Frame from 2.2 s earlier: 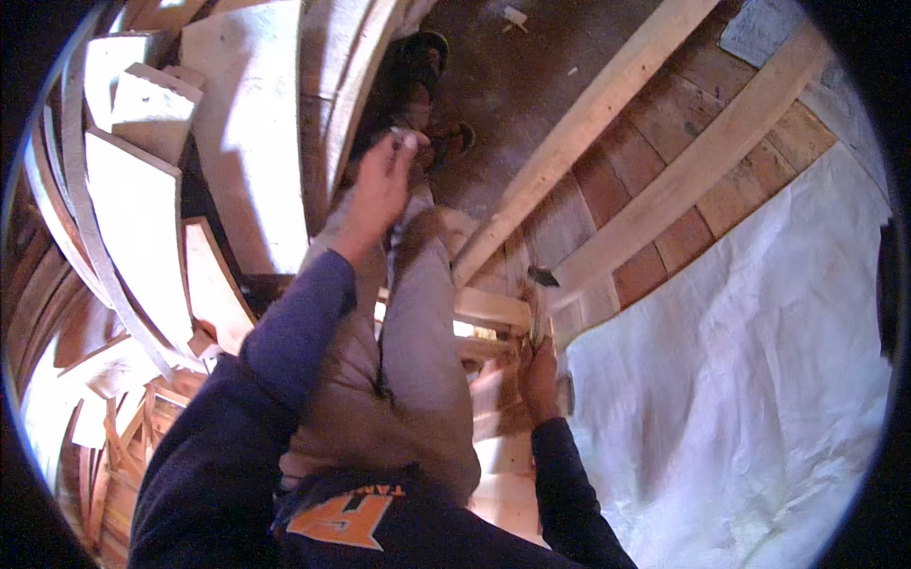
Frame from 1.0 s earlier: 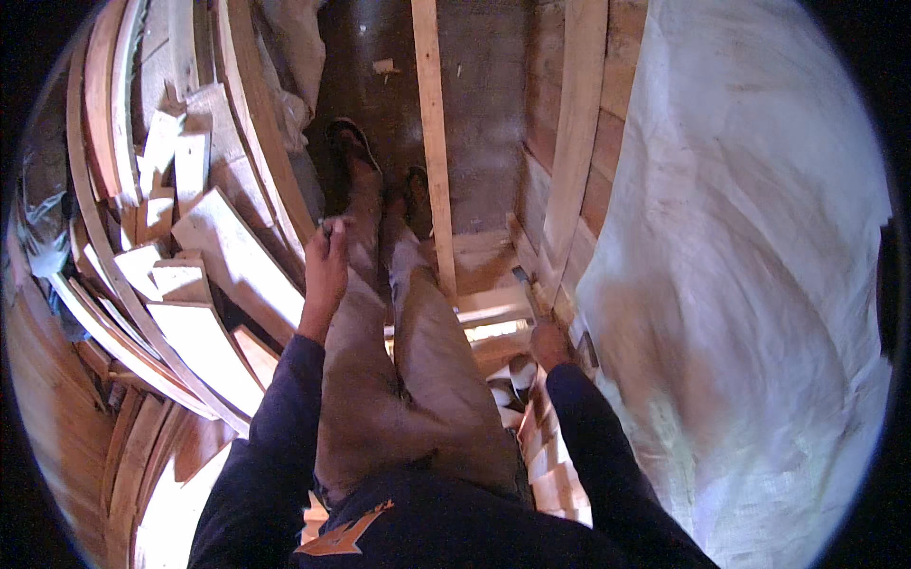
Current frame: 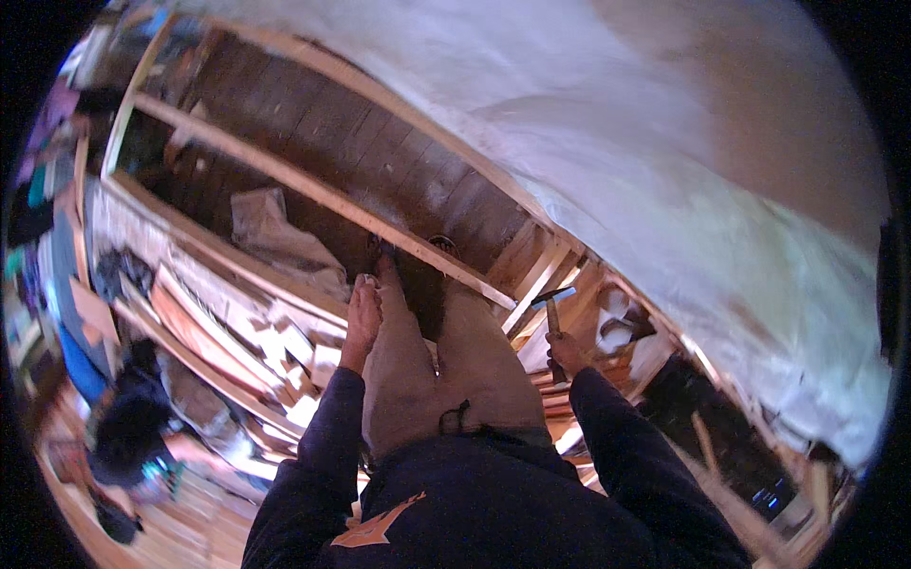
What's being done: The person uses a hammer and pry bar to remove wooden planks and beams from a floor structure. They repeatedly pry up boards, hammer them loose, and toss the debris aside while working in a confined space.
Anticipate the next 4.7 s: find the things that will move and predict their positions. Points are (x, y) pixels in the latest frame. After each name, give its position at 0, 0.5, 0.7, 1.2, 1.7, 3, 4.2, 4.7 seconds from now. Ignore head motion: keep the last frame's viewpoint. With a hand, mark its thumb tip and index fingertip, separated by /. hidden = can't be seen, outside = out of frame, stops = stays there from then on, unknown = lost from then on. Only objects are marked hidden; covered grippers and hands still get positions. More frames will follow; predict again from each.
hammer with wooden handle: (552, 321) (494, 393) (484, 406) (500, 400) (478, 387) (451, 394) (439, 331) (435, 335)
left hand: (368, 282)/(377, 290) (406, 250)/(405, 245) (451, 276)/(446, 271) (485, 324)/(474, 317) (497, 316)/(489, 308) (461, 306)/(459, 308) (501, 295)/(497, 301) (503, 298)/(498, 305)
right hand: (547, 332)/(548, 342) (489, 391)/(483, 398) (476, 406)/(468, 410) (484, 403)/(481, 404) (464, 392)/(462, 396) (437, 401)/(432, 403) (439, 318)/(433, 321) (436, 322)/(432, 325)

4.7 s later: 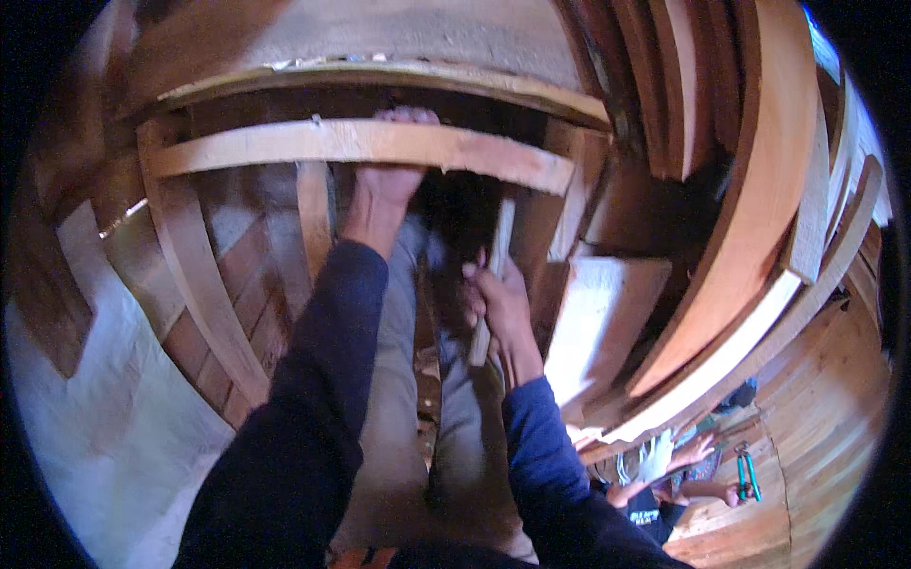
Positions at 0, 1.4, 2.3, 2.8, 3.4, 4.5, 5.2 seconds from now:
hammer with wooden handle: (500, 242) (647, 335) (628, 111) (641, 43) (636, 85) (620, 93) (626, 86)
long steel nail: hidden (524, 109) (553, 115) (556, 116) (561, 116) (556, 124) (552, 124)
left hand: (364, 112)/(381, 124) (536, 112)/(530, 126) (553, 120)/(543, 132) (562, 128)/(550, 127) (561, 124)/(549, 131) (560, 130)/(546, 143) (518, 151)/(520, 154)
right hand: (464, 264)/(477, 258) (613, 418)/(626, 403) (681, 235)/(687, 139) (714, 183)/(714, 83) (691, 206)/(696, 117) (698, 210)/(689, 110) (686, 208)/(691, 119)

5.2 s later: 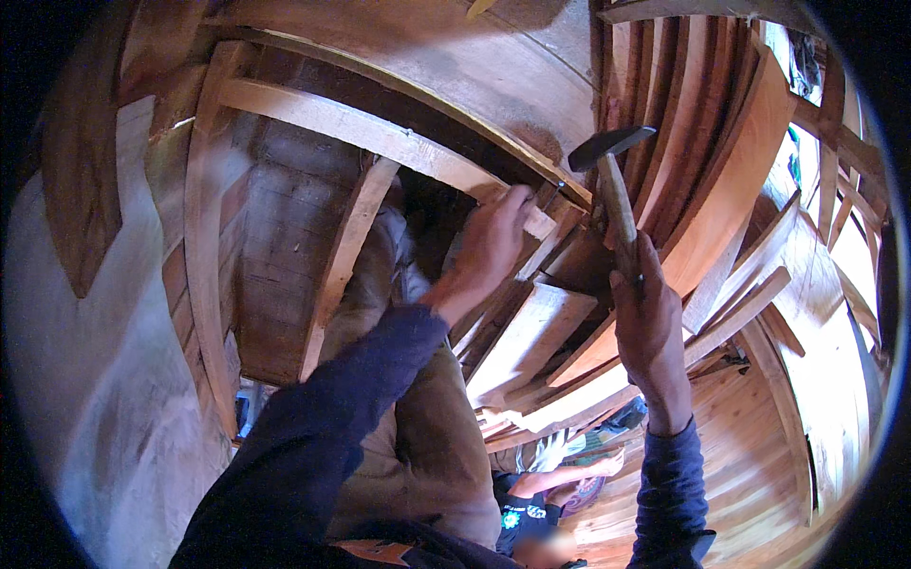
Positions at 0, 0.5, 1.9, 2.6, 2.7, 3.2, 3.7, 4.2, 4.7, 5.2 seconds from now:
hammer with wooden handle: (616, 203) (613, 205) (654, 277) (603, 194) (609, 183) (583, 196) (588, 176) (624, 191) (612, 208) (611, 191)
left hand: (529, 206)/(526, 206) (428, 139)/(444, 134) (455, 209)/(456, 202) (556, 196)/(543, 208) (556, 197)/(543, 208) (555, 199)/(544, 211) (552, 194)/(541, 203) (446, 159)/(469, 160) (452, 151)/(484, 148) (445, 155)/(476, 148)
right hand: (623, 276)/(643, 231) (620, 281)/(636, 238) (627, 330)/(647, 298) (616, 269)/(634, 217) (617, 263)/(635, 210) (618, 266)/(624, 212) (620, 258)/(622, 202) (638, 263)/(653, 221) (624, 278)/(640, 229) (628, 274)/(640, 225)

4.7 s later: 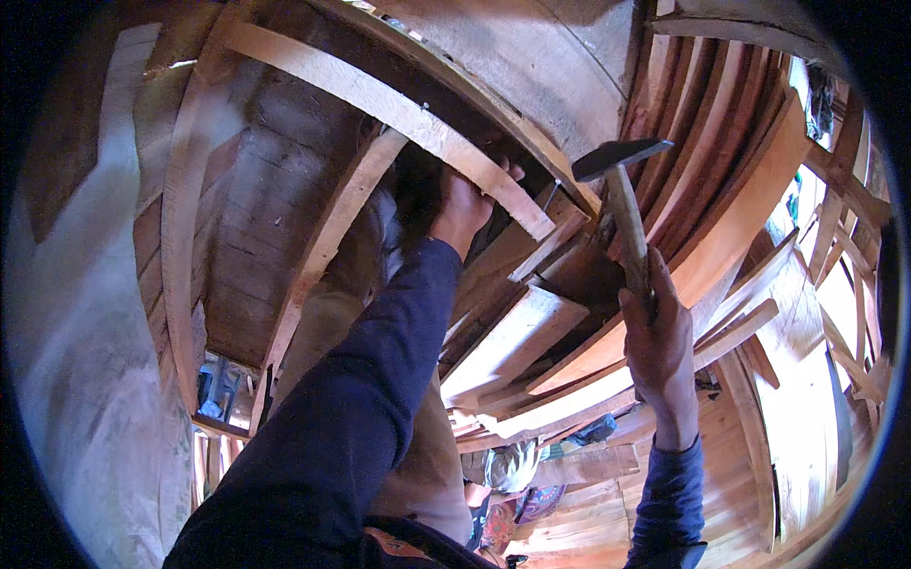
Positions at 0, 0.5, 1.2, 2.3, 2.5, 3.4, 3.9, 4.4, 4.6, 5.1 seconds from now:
hammer with wooden handle: (626, 218) (625, 202) (674, 161) (426, 266) (441, 240) (451, 246) (610, 242) (624, 206) (717, 133) (618, 200)
left hand: (461, 139)/(494, 141) (452, 143)/(484, 140) (457, 148)/(481, 151) (512, 162)/(488, 160) (517, 155)/(488, 147) (489, 146)/(456, 139) (499, 157)/(474, 153) (503, 155)/(490, 151) stops
right hand: (631, 290)/(652, 243) (633, 286)/(649, 239) (661, 262)/(687, 204) (401, 287)/(406, 289) (412, 254)/(418, 258) (426, 260)/(429, 267) (581, 319)/(606, 292) (630, 272)/(636, 242) (673, 222)/(683, 203) (626, 249)/(636, 235)

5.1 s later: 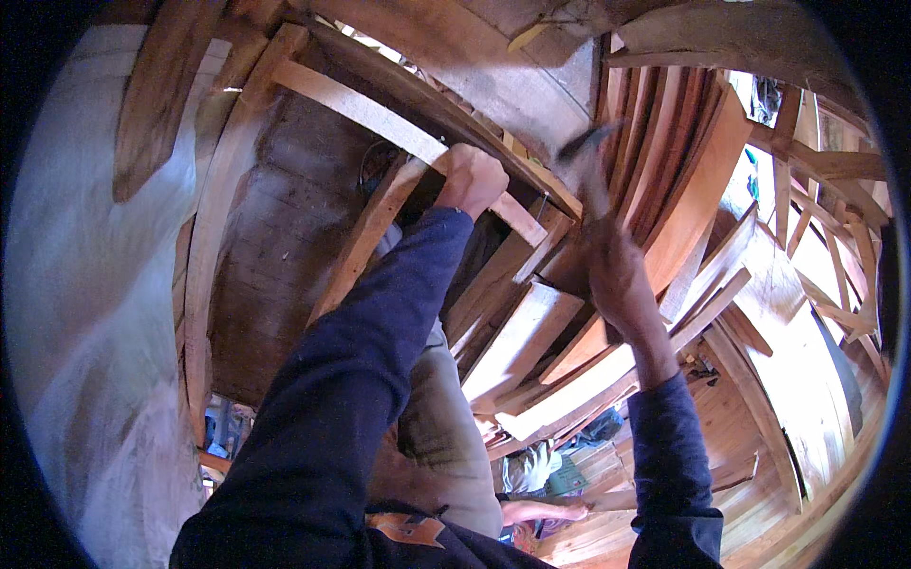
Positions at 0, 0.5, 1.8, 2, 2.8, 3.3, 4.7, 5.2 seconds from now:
hammer with wooden handle: (592, 192) (582, 216) (501, 350) (497, 349) (495, 372) (539, 331) (487, 307) (480, 395)
short piece of pale wooden beam: (517, 218) (517, 218) (517, 218) (517, 218) (493, 211) (493, 210) (438, 206) (432, 277)
left hand: (494, 180)/(487, 177) (499, 182)/(485, 180) (485, 182)/(472, 183) (492, 188)/(470, 181) (487, 193)/(478, 208) (482, 193)/(474, 207) (447, 217)/(431, 200) (449, 268)/(422, 256)
right hand: (604, 227)/(610, 216) (607, 244)/(609, 226) (496, 391)/(502, 371) (491, 394)/(496, 374) (490, 407)/(492, 388) (526, 370)/(541, 345) (469, 348)/(483, 328) (463, 440)/(472, 419)

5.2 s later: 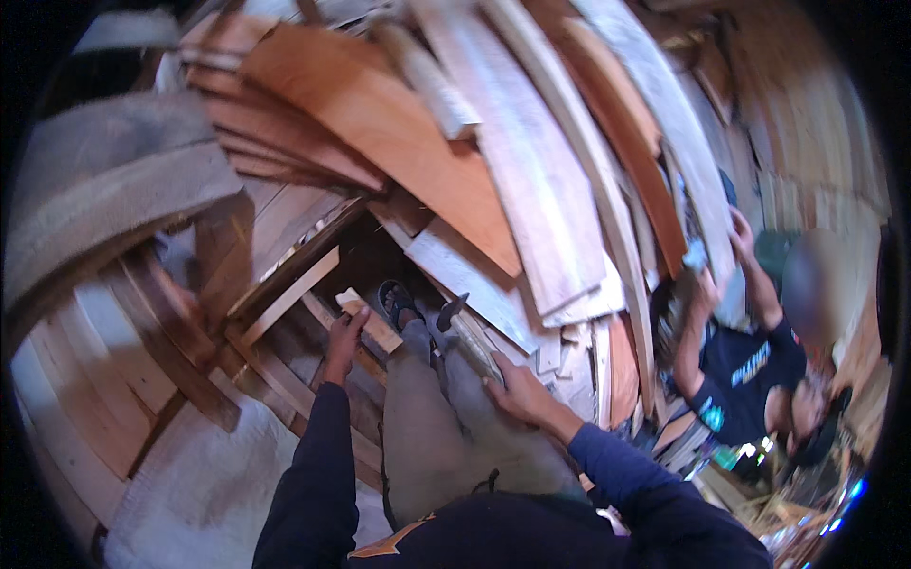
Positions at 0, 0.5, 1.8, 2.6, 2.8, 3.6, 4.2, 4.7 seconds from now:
hammer with wooden handle: (471, 341) (551, 410) (576, 440) (603, 449) (616, 454) (570, 490) (586, 454) (578, 439)
short piece of pale wooden beam: (370, 321) (461, 346) (528, 414) (537, 405) (574, 425) (577, 392) (594, 394) (594, 394)
left hand: (367, 309)/(368, 314) (472, 334)/(457, 333) (533, 427)/(528, 416) (545, 422)/(536, 421) (580, 423)/(572, 438) (560, 393)/(553, 388) (557, 442)/(543, 444) (513, 415)/(488, 415)
right hand: (491, 382)/(495, 359) (539, 438)/(538, 434) (568, 445)/(564, 442) (582, 458)/(582, 455) (592, 467)/(596, 461) (575, 482)/(570, 485) (576, 454)/(574, 454) (562, 453)/(562, 445)

